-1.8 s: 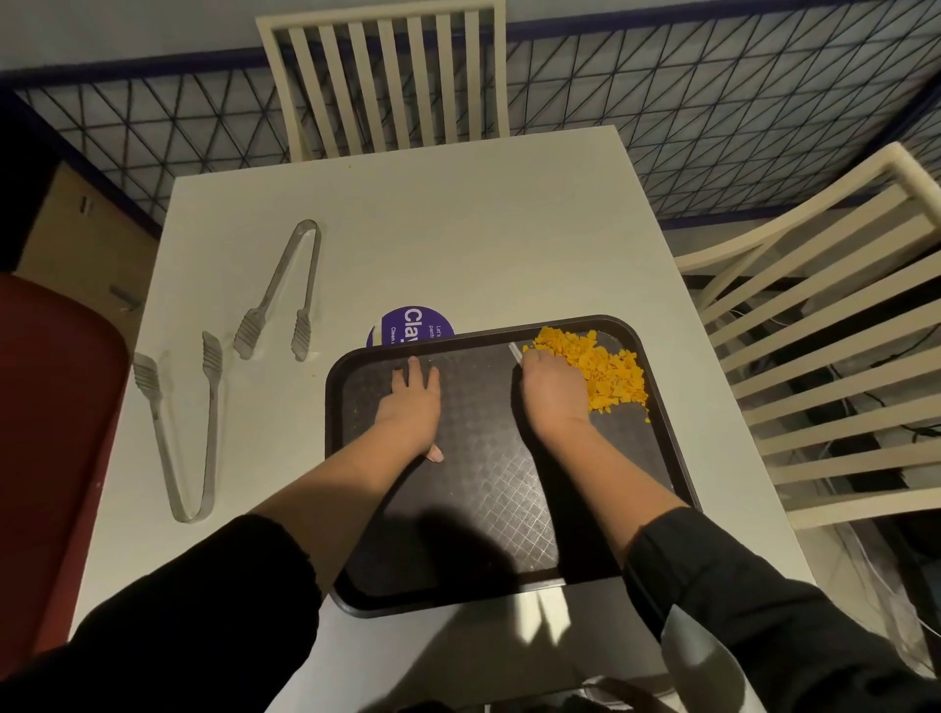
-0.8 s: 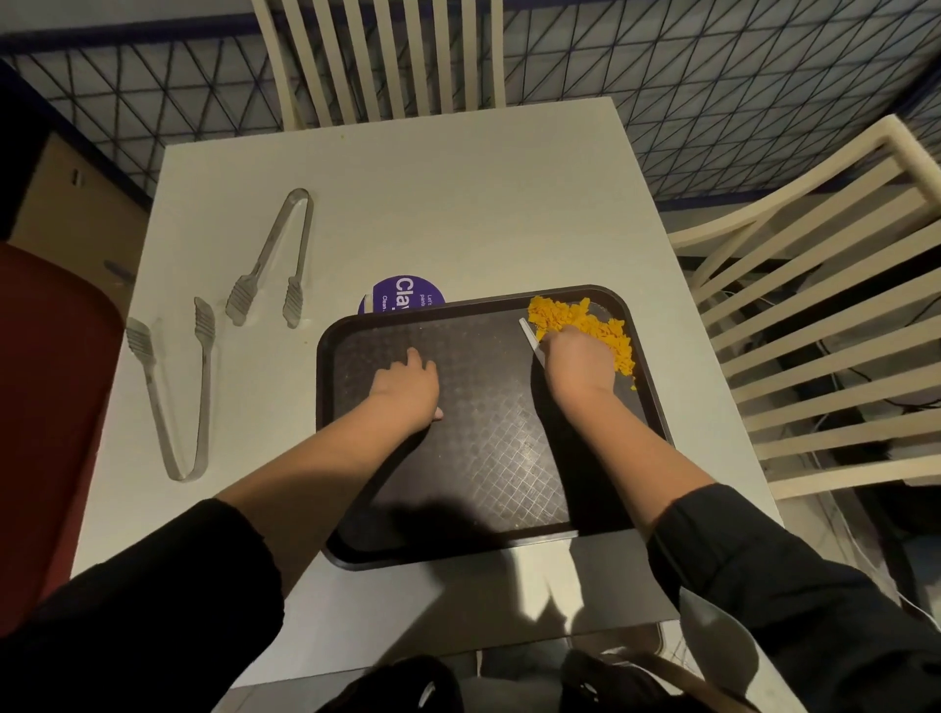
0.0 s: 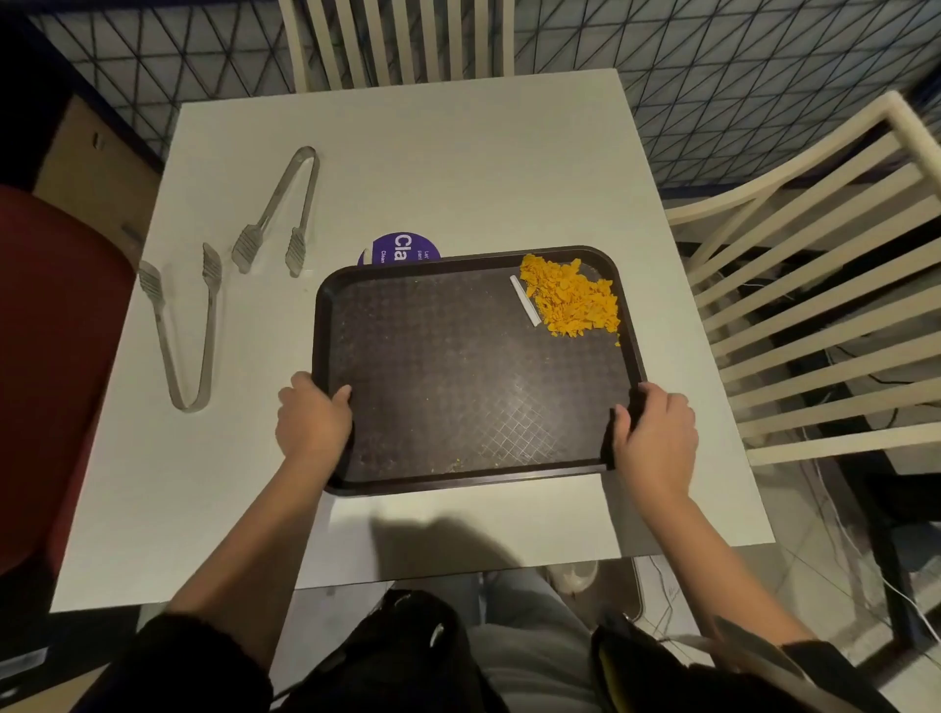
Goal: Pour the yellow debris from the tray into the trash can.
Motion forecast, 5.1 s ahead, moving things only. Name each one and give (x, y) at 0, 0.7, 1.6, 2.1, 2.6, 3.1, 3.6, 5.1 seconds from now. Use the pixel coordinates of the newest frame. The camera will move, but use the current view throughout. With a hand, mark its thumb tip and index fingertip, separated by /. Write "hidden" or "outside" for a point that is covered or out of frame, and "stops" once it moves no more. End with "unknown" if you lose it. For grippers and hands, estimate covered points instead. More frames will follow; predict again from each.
dark brown plastic tray: (478, 369) (446, 434) outside outside outside (547, 682) (554, 676) (559, 675)
small white scraper: (525, 300) (509, 355) (577, 617) (640, 702) (590, 640) (583, 614) (587, 622) hidden
pile of yellow debris: (570, 297) (557, 356) (638, 622) (687, 688) (622, 632) (609, 613) stops
left hand: (343, 384)/(309, 385) (272, 431)/(276, 437) outside outside outside (442, 686)/(440, 702) (458, 680)/(449, 683) (475, 681)/(466, 675)
right hand: (624, 408)/(643, 391) (637, 471)/(641, 470) outside outside outside outside/(667, 684) outside/(663, 688) outside/(683, 710)

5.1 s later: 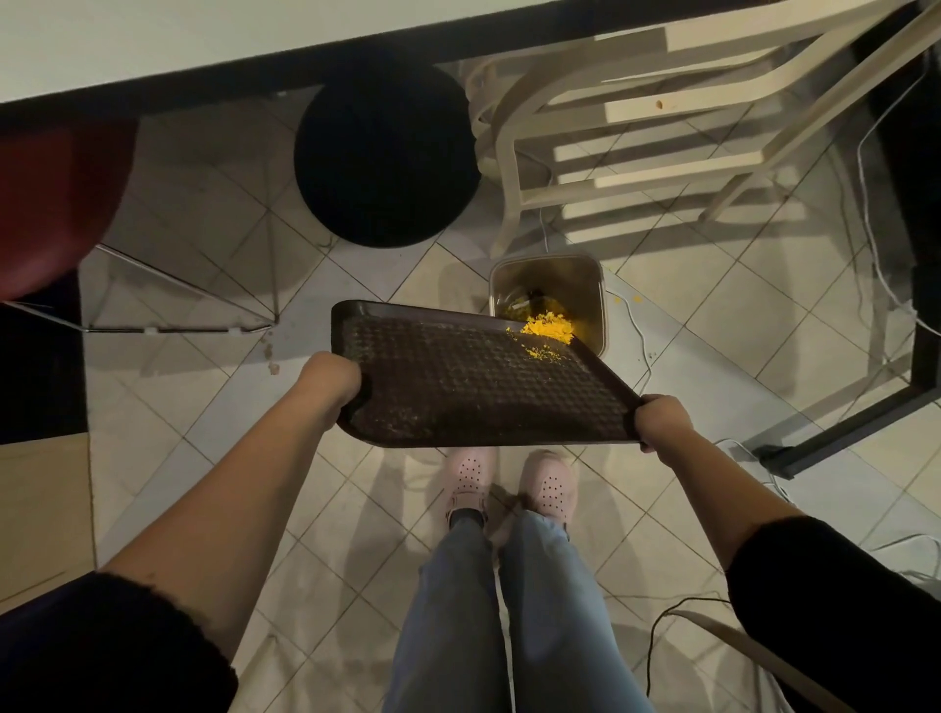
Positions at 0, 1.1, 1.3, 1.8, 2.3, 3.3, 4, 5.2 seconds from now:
dark brown plastic tray: (478, 379) (481, 360) (483, 355) (488, 349) (491, 349) (464, 357) (433, 366) (427, 369)
left hand: (358, 373)/(354, 375) (360, 333)/(353, 341) (359, 327)/(353, 336) (368, 324)/(360, 334) (376, 323)/(373, 334) (363, 332)/(358, 335) (327, 350)/(325, 352) (312, 350)/(308, 344)
right hand: (643, 430)/(636, 422) (652, 399)/(648, 404) (655, 395)/(653, 401) (656, 390)/(652, 391) (658, 392)/(653, 395) (521, 330)/(520, 331) (530, 323)/(532, 323) (538, 314)/(535, 316)

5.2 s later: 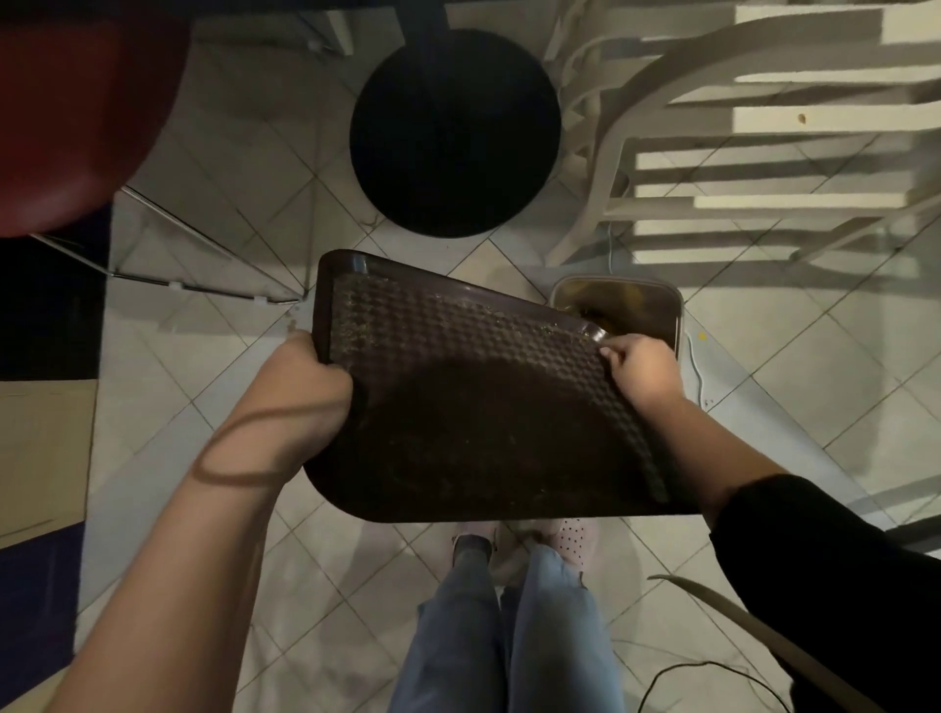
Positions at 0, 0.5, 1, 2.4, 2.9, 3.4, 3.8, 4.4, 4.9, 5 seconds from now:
dark brown plastic tray: (478, 404) (478, 405) (464, 415) (460, 388) (454, 396) (454, 396) (447, 404) (460, 404) (455, 407) (448, 403)
left hand: (344, 362)/(339, 350) (348, 345)/(350, 324) (331, 345)/(335, 324) (322, 333)/(323, 303) (305, 337)/(311, 305) (308, 347)/(310, 318) (305, 340)/(315, 311) (320, 340)/(328, 313) (300, 362)/(312, 327) (297, 362)/(309, 329)
right hand: (606, 346)/(600, 347) (535, 338)/(520, 325) (585, 361)/(586, 347) (602, 391)/(594, 375) (588, 337)/(594, 323) (632, 339)/(617, 337) (580, 365)/(576, 351) (505, 332)/(486, 306) (620, 345)/(617, 329) (639, 362)/(623, 327)

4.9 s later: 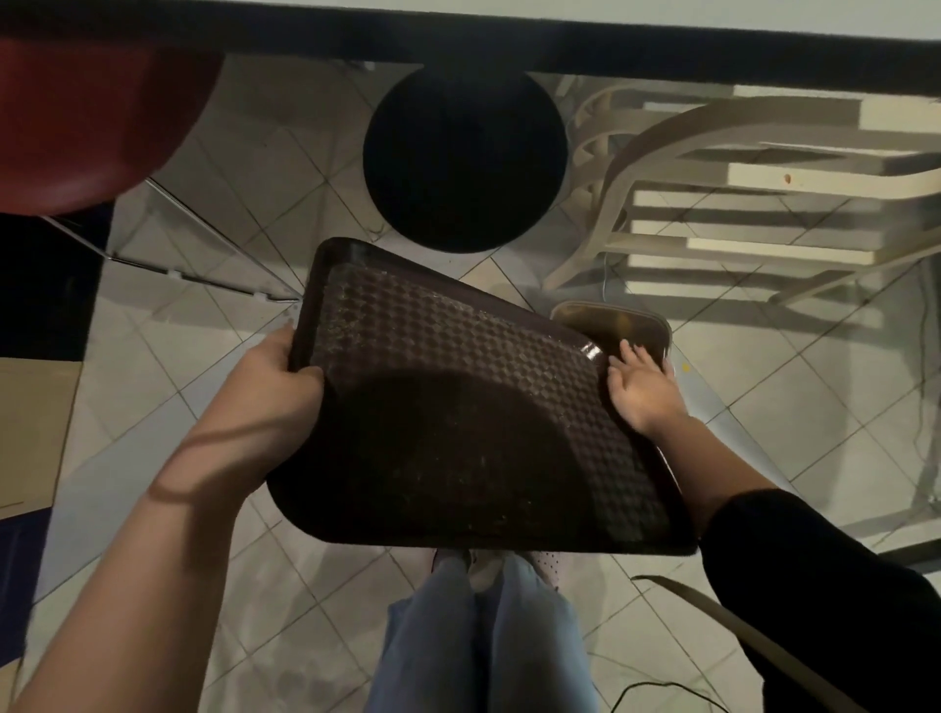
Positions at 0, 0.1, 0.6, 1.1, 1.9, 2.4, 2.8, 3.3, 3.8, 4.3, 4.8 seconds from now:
dark brown plastic tray: (463, 416) (457, 412) (458, 415) (482, 408) (489, 410) (479, 411) (456, 430) (467, 435) (490, 451) (557, 607) hidden
left hand: (324, 363)/(336, 330) (322, 362)/(332, 332) (337, 362)/(336, 332) (366, 363)/(355, 335) (382, 372)/(366, 339) (363, 367)/(365, 338) (341, 379)/(347, 358) (357, 390)/(355, 365) (355, 392)/(346, 354) outside/(174, 579) unknown
right hand: (612, 370)/(610, 354) (628, 388)/(615, 354) (634, 387)/(624, 362) (559, 367)/(569, 355) (573, 361)/(578, 341) (568, 382)/(565, 368) (561, 357)/(562, 338) (599, 375)/(590, 369) (612, 384)/(642, 347) (748, 532)/(771, 503) outside

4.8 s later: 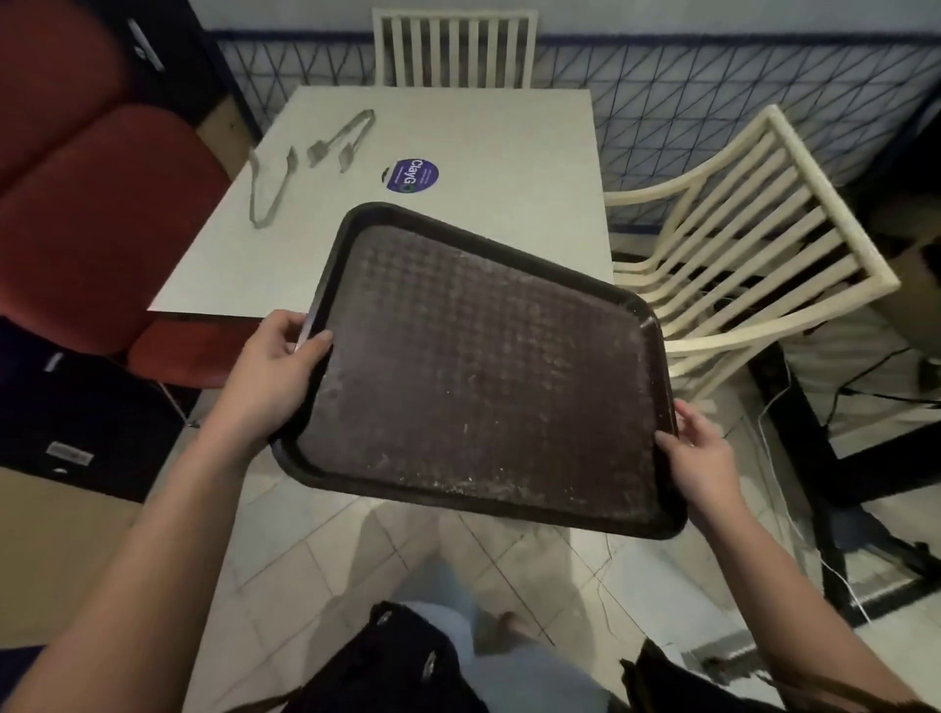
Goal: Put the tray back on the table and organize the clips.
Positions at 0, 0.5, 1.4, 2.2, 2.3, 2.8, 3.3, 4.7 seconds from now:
dark brown plastic tray: (488, 375) (437, 258) (446, 154) (489, 114) (491, 116) (496, 121) stops
metal serving tongs: (269, 188) (269, 188) (269, 188) (269, 188) (269, 188) (269, 188) (269, 188) (276, 154)
left hand: (330, 331)/(326, 331) (288, 241)/(287, 246) (336, 141)/(339, 144) (405, 114)/(400, 116) (409, 115)/(404, 118) (418, 124)/(411, 123) (386, 121)/(381, 119) (288, 138)/(255, 147)
right hand: (660, 435)/(671, 397) (582, 286)/(581, 271) (555, 173)/(549, 160) (574, 115)/(579, 119) (574, 116)/(578, 120) (574, 135)/(584, 128) (508, 149)/(520, 136) (382, 146)/(385, 139)

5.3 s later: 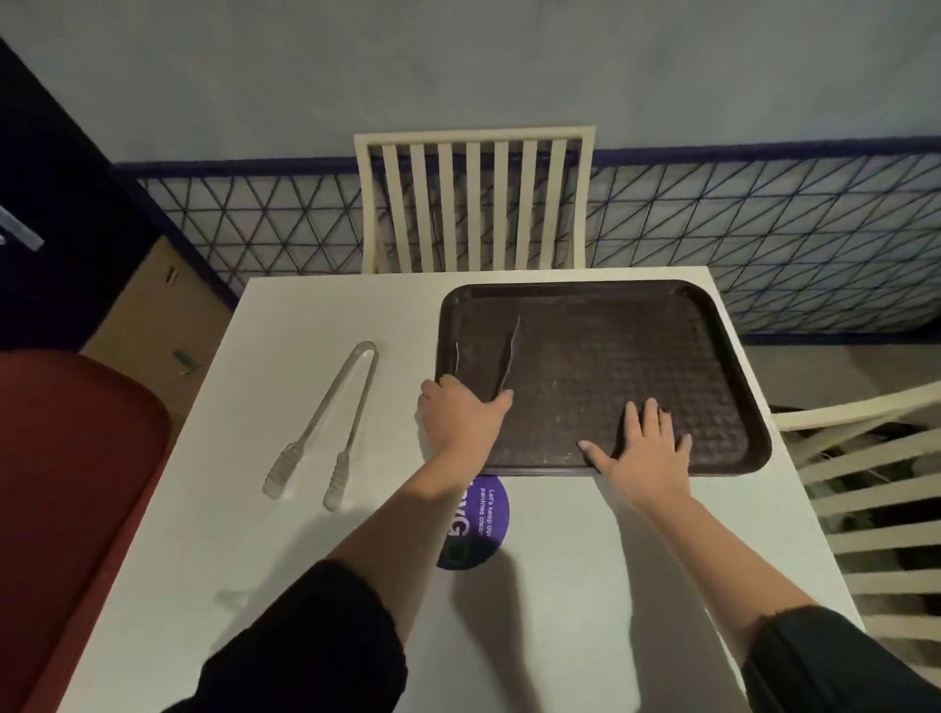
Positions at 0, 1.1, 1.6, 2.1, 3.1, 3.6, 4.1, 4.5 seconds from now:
metal serving tongs: (479, 379) (519, 376) (519, 376) (519, 376) (508, 371) (509, 365) (539, 361) (539, 361)
metal serving tongs: (332, 422) (332, 422) (348, 424) (363, 423) (659, 369) (644, 366) stops
left hand: (509, 385)/(455, 382) (322, 443)/(259, 426) (313, 517)/(242, 473) (298, 521)/(236, 473) (560, 401)/(504, 377) (537, 386)/(508, 371) (566, 377)/(537, 364) (568, 377)/(536, 364)
right hand: (585, 436)/(634, 399) (502, 434)/(495, 393) (372, 428)/(321, 387) (372, 428)/(353, 389) (647, 379)/(695, 382) (628, 376)/(678, 380) (620, 371)/(674, 347) (627, 370)/(674, 344)

